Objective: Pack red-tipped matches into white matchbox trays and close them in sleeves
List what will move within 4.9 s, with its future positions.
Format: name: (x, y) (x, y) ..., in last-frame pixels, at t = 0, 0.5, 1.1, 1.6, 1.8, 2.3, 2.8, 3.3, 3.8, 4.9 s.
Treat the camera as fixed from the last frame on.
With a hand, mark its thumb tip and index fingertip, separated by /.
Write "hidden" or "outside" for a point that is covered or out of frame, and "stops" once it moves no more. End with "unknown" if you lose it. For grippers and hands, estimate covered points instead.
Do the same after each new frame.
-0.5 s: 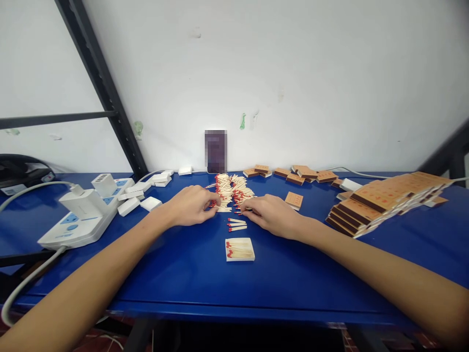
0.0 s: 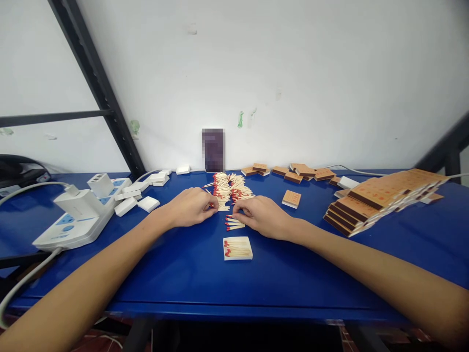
small bunch of red-tipped matches: (235, 223) (235, 222) (235, 222) (234, 219) (233, 220) (235, 221) (235, 220) (236, 220) (238, 218) (238, 241)
left hand: (213, 210)/(213, 215) (221, 214)/(220, 217) (227, 211)/(225, 219) (237, 229)/(230, 220) (237, 225)/(229, 222) (236, 225)/(231, 223) (235, 223)/(231, 224) (236, 223)/(231, 225) (236, 222)/(231, 225) (236, 256)/(233, 235)
right hand: (232, 215)/(236, 218) (243, 218)/(244, 222) (243, 217)/(246, 221) (237, 225)/(235, 220) (235, 223)/(234, 223) (236, 224)/(238, 223) (238, 223)/(239, 225) (239, 223)/(244, 225) (240, 222)/(242, 222) (247, 247)/(249, 249)

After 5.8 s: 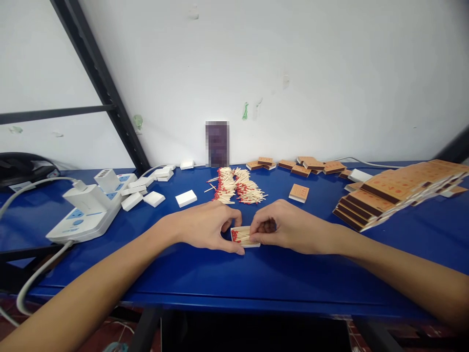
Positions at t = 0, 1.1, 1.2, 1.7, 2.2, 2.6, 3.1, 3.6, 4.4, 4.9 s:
small bunch of red-tipped matches: hidden hidden hidden (225, 199) (223, 199) (223, 199) (221, 203) (242, 216) (244, 212) (246, 212)
left hand: (248, 256)/(234, 235) (250, 232)/(241, 235) (243, 215)/(236, 224) (212, 190)/(210, 194) (211, 177)/(205, 187) (207, 182)/(195, 192) (209, 187)/(201, 195) (232, 217)/(227, 215) (235, 215)/(234, 214) (234, 215)/(232, 216)
right hand: (249, 242)/(252, 246) (263, 202)/(260, 202) (260, 204)/(256, 204) (232, 204)/(232, 201) (225, 201)/(226, 202) (223, 202)/(221, 199) (224, 206)/(219, 206) (244, 219)/(237, 220) (254, 216)/(249, 218) (253, 221)/(254, 227)

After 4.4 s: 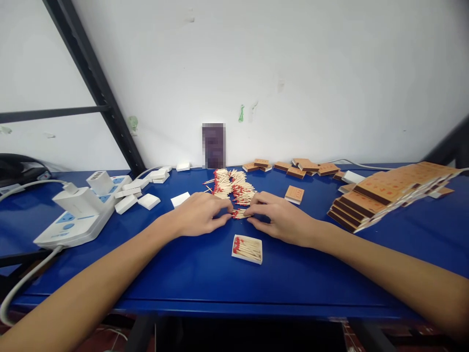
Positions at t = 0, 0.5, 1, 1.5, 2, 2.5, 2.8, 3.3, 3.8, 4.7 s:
small bunch of red-tipped matches: (240, 214) (242, 215) (242, 215) (242, 217) (243, 219) (243, 220) stops
left hand: (232, 217)/(230, 217) (230, 217)/(229, 219) (229, 215)/(229, 216) (228, 214)/(227, 216) (222, 217)/(222, 220) (216, 225)/(215, 226) (213, 233)/(211, 233) (222, 223)/(221, 226) (234, 212)/(234, 215) (234, 219)/(233, 222)
right hand: (251, 219)/(245, 221) (249, 224)/(250, 230) (252, 218)/(247, 221) (252, 219)/(251, 224) (251, 217)/(249, 221) (251, 219)/(252, 225) (252, 221)/(253, 228) (252, 225)/(251, 230) (254, 215)/(248, 216) (252, 216)/(247, 217)

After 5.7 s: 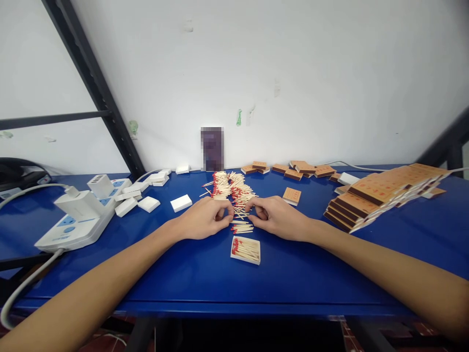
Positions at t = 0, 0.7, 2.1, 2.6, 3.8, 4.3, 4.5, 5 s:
small bunch of red-tipped matches: (242, 226) (242, 226) (239, 220) (238, 217) (247, 244) (246, 245) (247, 245) (249, 242)
left hand: (230, 218)/(229, 222) (236, 213)/(234, 214) (235, 223)/(234, 225) (233, 220)/(230, 223) (239, 251)/(242, 245) (241, 265)/(238, 240) (244, 265)/(235, 242) (245, 262)/(239, 237)
right hand: (252, 217)/(248, 216) (252, 219)/(253, 222) (243, 222)/(245, 222) (242, 219)/(247, 220) (252, 255)/(268, 256) (256, 255)/(267, 259) (255, 250)/(261, 253) (261, 249)/(252, 248)

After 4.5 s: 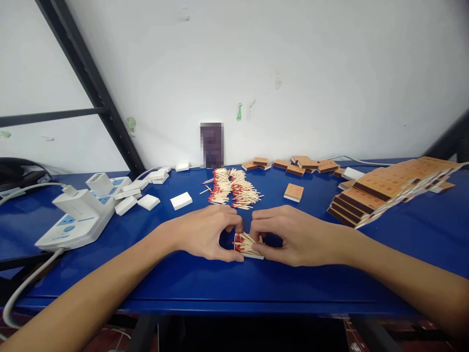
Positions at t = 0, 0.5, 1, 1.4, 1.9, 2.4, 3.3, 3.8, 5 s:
white matchbox tray with matches: (249, 245) (250, 242) (250, 243) (251, 243) (252, 245) (254, 234) (252, 244) (248, 238) (247, 239)
left hand: (244, 263)/(235, 239) (246, 260)/(240, 235) (244, 253)/(238, 233) (233, 234)/(231, 241) (240, 236)/(238, 238) (246, 245)/(242, 227) (231, 205)/(227, 213) (237, 220)/(230, 223) (232, 212)/(236, 208)
right hand: (256, 248)/(262, 251) (262, 247)/(253, 245) (261, 239)/(262, 240) (264, 239)/(264, 242) (265, 244)/(270, 247) (260, 248)/(261, 238) (262, 257)/(257, 248) (253, 252)/(251, 238) (251, 209)/(242, 208)

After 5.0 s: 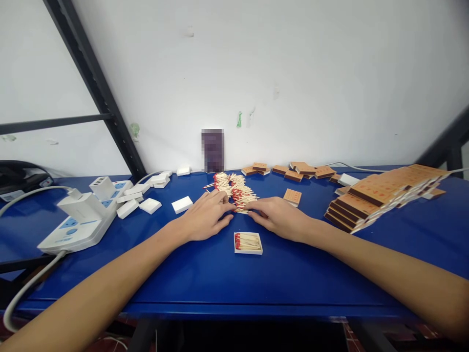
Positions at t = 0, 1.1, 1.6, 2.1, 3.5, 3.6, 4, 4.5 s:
small bunch of red-tipped matches: (243, 211) (241, 219) (240, 218) (238, 220) (240, 218) (240, 217) (242, 214) (245, 237)
left hand: (233, 216)/(236, 212) (217, 213)/(220, 209) (214, 213)/(211, 216) (222, 211)/(221, 214) (240, 219)/(235, 223) (240, 218)/(235, 222) (239, 219)/(235, 223) (246, 244)/(244, 240)
right hand: (251, 213)/(243, 212) (255, 215)/(258, 220) (246, 212)/(247, 218) (244, 216)/(243, 222) (244, 220)/(249, 225) (245, 220)/(250, 224) (250, 220)/(253, 223) (255, 245)/(261, 249)

